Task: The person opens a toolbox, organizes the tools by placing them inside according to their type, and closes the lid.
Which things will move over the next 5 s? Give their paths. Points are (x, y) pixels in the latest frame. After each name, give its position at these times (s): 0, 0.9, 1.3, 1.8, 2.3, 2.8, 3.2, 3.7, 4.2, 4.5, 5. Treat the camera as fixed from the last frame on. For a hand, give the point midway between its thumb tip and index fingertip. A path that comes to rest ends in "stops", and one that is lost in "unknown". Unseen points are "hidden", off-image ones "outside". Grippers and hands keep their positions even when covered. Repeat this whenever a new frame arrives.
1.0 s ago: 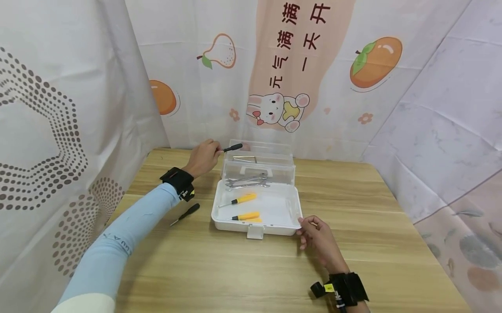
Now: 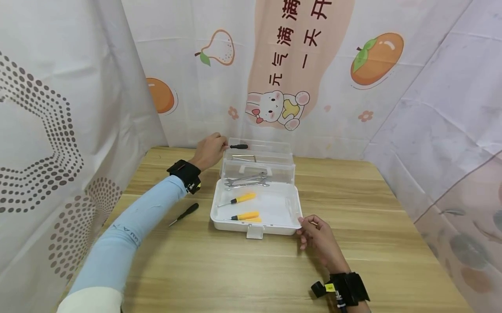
small black-handled screwdriver: (236, 147) (239, 146) (247, 148) stops
left hand: (231, 147) (228, 148) (233, 147) (215, 159) (170, 201) (158, 207) (155, 216) (156, 216) (156, 215) (158, 209) (163, 202)

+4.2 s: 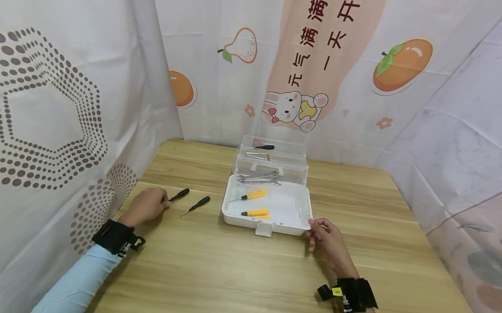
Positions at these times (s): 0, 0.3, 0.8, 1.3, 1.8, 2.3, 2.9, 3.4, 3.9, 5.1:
small black-handled screwdriver: (177, 197) (180, 190) (184, 184) (188, 180) (194, 177) (195, 174) (199, 168) (203, 164) (207, 160) (214, 152)
left hand: (171, 206) (173, 200) (178, 193) (182, 190) (187, 186) (189, 182) (193, 176) (197, 172) (200, 168) (209, 159)

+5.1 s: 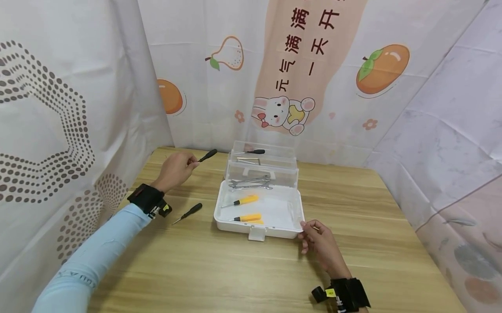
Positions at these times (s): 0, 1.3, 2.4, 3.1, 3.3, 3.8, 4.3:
small black-handled screwdriver: (205, 157) (218, 151) (225, 149) (230, 148) (232, 148) (235, 149) (241, 148)
left hand: (200, 165) (213, 158) (220, 155) (225, 152) (226, 153) (230, 151) (238, 148)

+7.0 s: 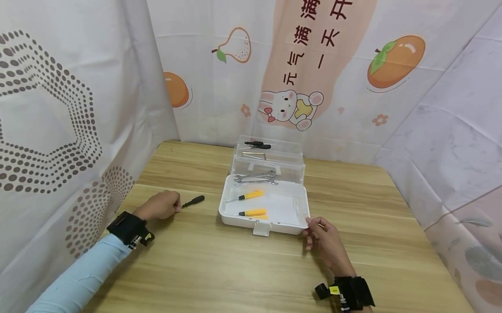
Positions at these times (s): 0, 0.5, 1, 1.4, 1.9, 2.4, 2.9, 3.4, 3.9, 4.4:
small black-handled screwdriver: (190, 203) (192, 197) (192, 185) (193, 178) (195, 173) (201, 167) (203, 163) (208, 159) (209, 156) (211, 153)
left hand: (181, 211) (183, 207) (185, 197) (186, 189) (189, 182) (194, 175) (196, 171) (200, 167) (201, 164) (205, 161)

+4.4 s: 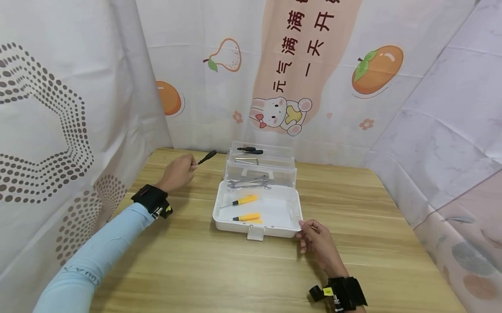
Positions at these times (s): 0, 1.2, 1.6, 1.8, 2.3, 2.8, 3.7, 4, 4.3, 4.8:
small black-handled screwdriver: (204, 159) (212, 157) (215, 154) (215, 153) (219, 152) (222, 151) (234, 149) (237, 150) (240, 150) (246, 150)
left hand: (198, 167) (205, 163) (207, 160) (208, 159) (211, 158) (214, 157) (223, 153) (228, 153) (233, 151) (239, 153)

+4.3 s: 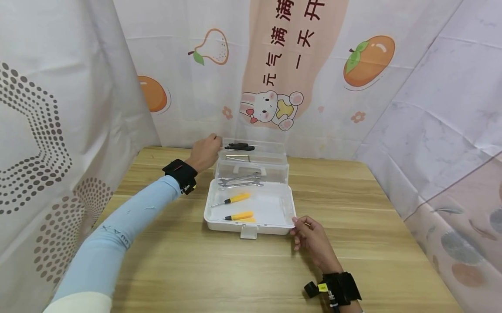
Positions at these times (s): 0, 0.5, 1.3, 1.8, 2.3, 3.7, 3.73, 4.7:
small black-handled screwdriver: (231, 147) (237, 147) (241, 159) (241, 159) (241, 159) (240, 146) (240, 146) (247, 151)
left hand: (224, 148) (230, 150) (227, 148) (223, 150) (222, 151) (237, 145) (237, 146) (227, 148)

